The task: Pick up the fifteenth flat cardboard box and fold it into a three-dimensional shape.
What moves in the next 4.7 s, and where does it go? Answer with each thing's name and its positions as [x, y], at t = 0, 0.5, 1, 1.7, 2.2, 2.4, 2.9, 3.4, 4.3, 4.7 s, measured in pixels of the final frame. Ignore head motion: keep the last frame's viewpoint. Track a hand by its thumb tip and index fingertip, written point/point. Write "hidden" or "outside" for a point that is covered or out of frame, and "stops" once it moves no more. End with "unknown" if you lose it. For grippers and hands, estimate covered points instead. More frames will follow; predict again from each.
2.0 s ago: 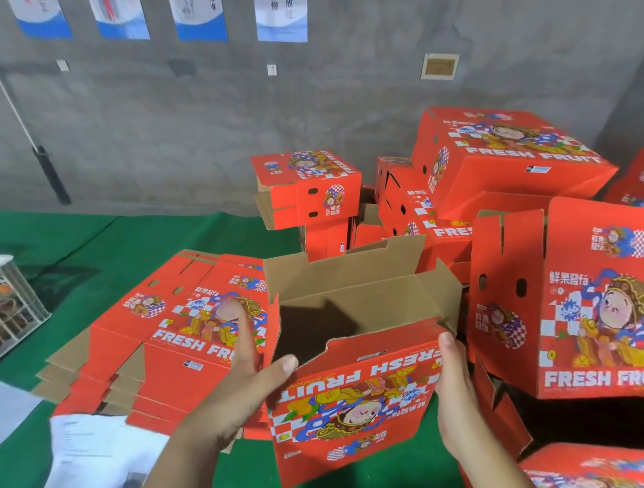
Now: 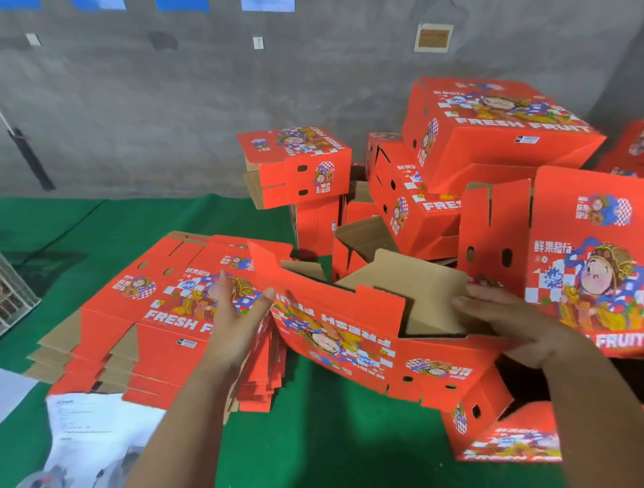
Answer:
red Fresh Fruit cardboard box: [377, 322] [384, 313] [391, 315] [357, 351] [355, 344] [351, 343] [350, 346] [350, 346] [353, 363] [357, 373]
left hand: [272, 287]/[228, 267] [271, 294]/[245, 262] [309, 289]/[299, 258] [295, 366]/[281, 358] [276, 323]/[278, 305] [283, 323]/[243, 286] [266, 317]/[280, 287] [326, 302]/[324, 273] [329, 329]/[308, 290] [276, 298]/[275, 326]

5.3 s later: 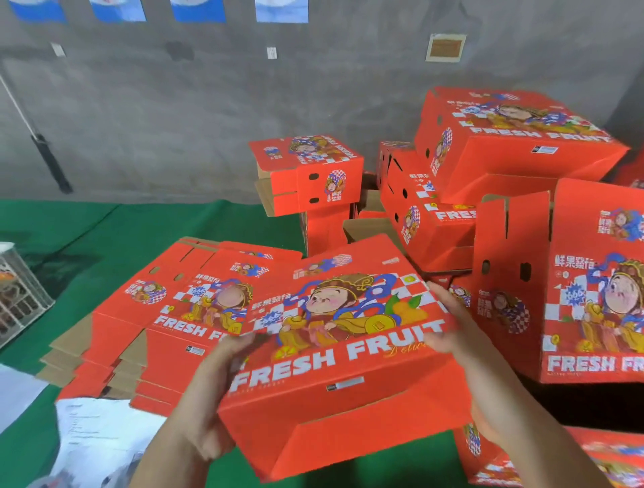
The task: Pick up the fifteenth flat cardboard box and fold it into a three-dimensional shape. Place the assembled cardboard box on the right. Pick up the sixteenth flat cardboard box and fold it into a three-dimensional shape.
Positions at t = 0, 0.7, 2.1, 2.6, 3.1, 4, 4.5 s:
red Fresh Fruit cardboard box: [342, 352] [289, 227] [332, 127] stops
red Fresh Fruit cardboard box: [176, 307] [176, 307] [176, 307] [198, 304] [279, 292] [370, 284] [367, 288]
left hand: [267, 329]/[275, 341] [303, 273]/[282, 276] [287, 252]/[290, 244] [284, 354]/[255, 327] [234, 335]/[188, 330] [238, 302]/[252, 312] [221, 309]/[255, 318]
right hand: [403, 351]/[397, 297] [342, 335]/[389, 253] [297, 264]/[294, 250] [276, 328]/[280, 325] [367, 305]/[364, 293] [465, 298]/[451, 300] [499, 288]/[458, 293]

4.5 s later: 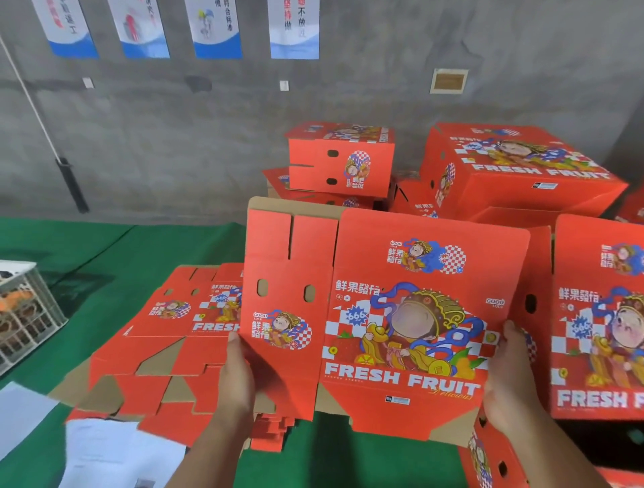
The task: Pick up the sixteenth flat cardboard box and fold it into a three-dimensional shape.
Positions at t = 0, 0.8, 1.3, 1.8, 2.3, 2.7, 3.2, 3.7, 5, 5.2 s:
red Fresh Fruit cardboard box: [374, 317] [378, 308] [368, 323] [365, 337] [370, 337] [372, 332] [369, 340] [367, 337] [361, 296] [362, 332]
left hand: [232, 333]/[264, 342] [259, 323]/[291, 321] [235, 327]/[264, 325] [229, 309]/[260, 325] [236, 295]/[271, 318] [278, 298]/[243, 286] [326, 301]/[306, 278] [272, 256]/[273, 274] [218, 287]/[246, 283] [240, 309]/[244, 308]
right hand: [505, 318]/[464, 322] [491, 346]/[489, 337] [471, 352]/[477, 341] [485, 332]/[470, 328] [493, 331]/[478, 322] [504, 330]/[486, 329] [517, 327]/[484, 337] [460, 310]/[443, 314] [476, 311]/[444, 319] [462, 325]/[441, 321]

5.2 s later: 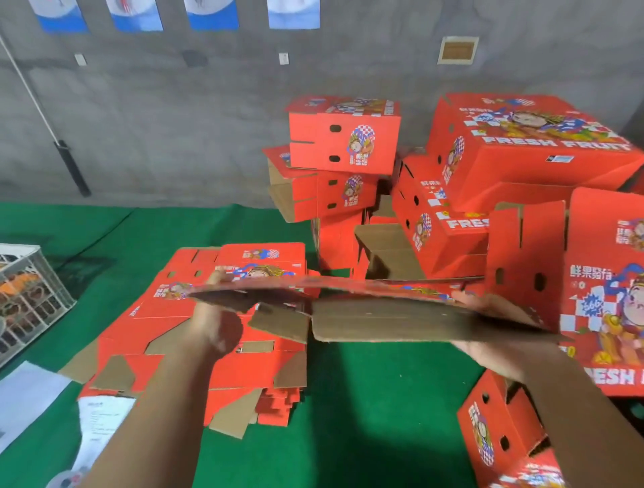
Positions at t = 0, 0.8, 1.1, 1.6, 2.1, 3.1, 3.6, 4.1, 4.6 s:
red Fresh Fruit cardboard box: [367, 312] [332, 363] [354, 338] [376, 367] [370, 373] [375, 375] [376, 374] [365, 375] [366, 385]
left hand: [244, 290]/[247, 289] [250, 310]/[258, 336] [266, 298]/[259, 275] [280, 317]/[291, 306] [297, 346]/[313, 351] [303, 349]/[291, 317] [311, 349]/[320, 326] [353, 317]/[356, 292] [325, 308]/[317, 329]
right hand: [468, 304]/[447, 300] [410, 323]/[417, 325] [439, 275]/[422, 298] [437, 343]/[456, 307] [449, 377]/[457, 328] [453, 381]/[468, 319] [455, 397]/[449, 344] [446, 403]/[424, 364] [424, 310]/[409, 317]

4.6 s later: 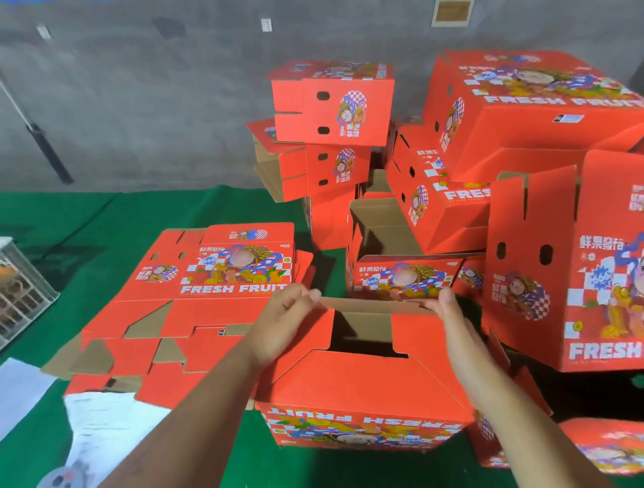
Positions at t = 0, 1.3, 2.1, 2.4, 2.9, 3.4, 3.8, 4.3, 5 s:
red Fresh Fruit cardboard box: [364, 372] [387, 355] [492, 324] [490, 317] [494, 323] stops
red Fresh Fruit cardboard box: [574, 418] [574, 418] [574, 418] [574, 418] [638, 364] outside [632, 376] [623, 373] [636, 396]
left hand: [318, 293]/[310, 315] [347, 388]/[332, 372] [445, 388]/[418, 352] [458, 355]/[416, 320] [438, 358]/[416, 333] [438, 365]/[419, 349] [432, 364]/[406, 341] [434, 359]/[407, 334] [429, 363]/[407, 347]
right hand: [424, 291]/[408, 298] [463, 417]/[455, 362] [529, 369]/[505, 369] [522, 403]/[495, 407] [563, 441]/[549, 421] [557, 431]/[552, 412] [539, 428]/[559, 418] [547, 422]/[569, 415] [528, 429]/[549, 419]

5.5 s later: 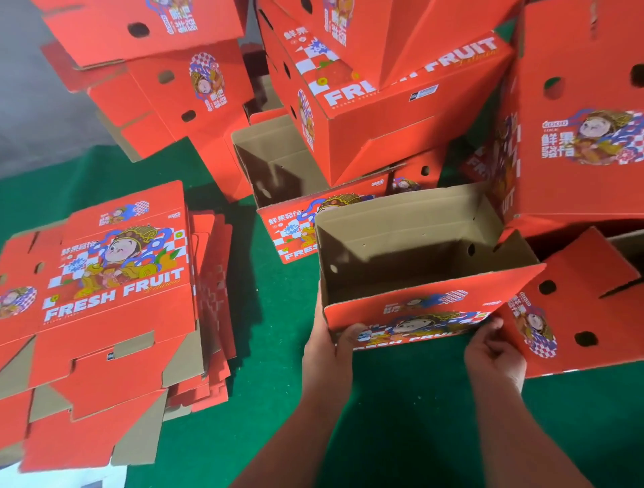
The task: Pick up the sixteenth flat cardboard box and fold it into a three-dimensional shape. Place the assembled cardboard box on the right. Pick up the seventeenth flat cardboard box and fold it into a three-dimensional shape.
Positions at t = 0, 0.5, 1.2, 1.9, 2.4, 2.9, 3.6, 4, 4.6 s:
red Fresh Fruit cardboard box: [421, 267] [419, 266] [550, 248] [511, 268] stops
red Fresh Fruit cardboard box: [86, 292] [86, 292] [86, 292] [86, 292] [99, 318] [197, 297] [220, 315] [253, 272] [323, 375]
red Fresh Fruit cardboard box: [584, 302] [581, 304] outside hidden hidden hidden hidden hidden hidden
left hand: [358, 325]/[341, 309] [360, 322]/[334, 303] [450, 312]/[425, 258] [218, 338]/[197, 310] [211, 365]/[222, 342] [71, 410]/[108, 404] [90, 442]/[53, 378] outside/[44, 383] [339, 436]/[245, 307]
right hand: [486, 344]/[512, 326] [487, 336]/[499, 324] [600, 307]/[581, 295] [278, 322]/[274, 318] [238, 321]/[229, 311] [272, 295]/[271, 284] [288, 331]/[253, 314] [342, 293]/[326, 224] [305, 230]/[288, 232]

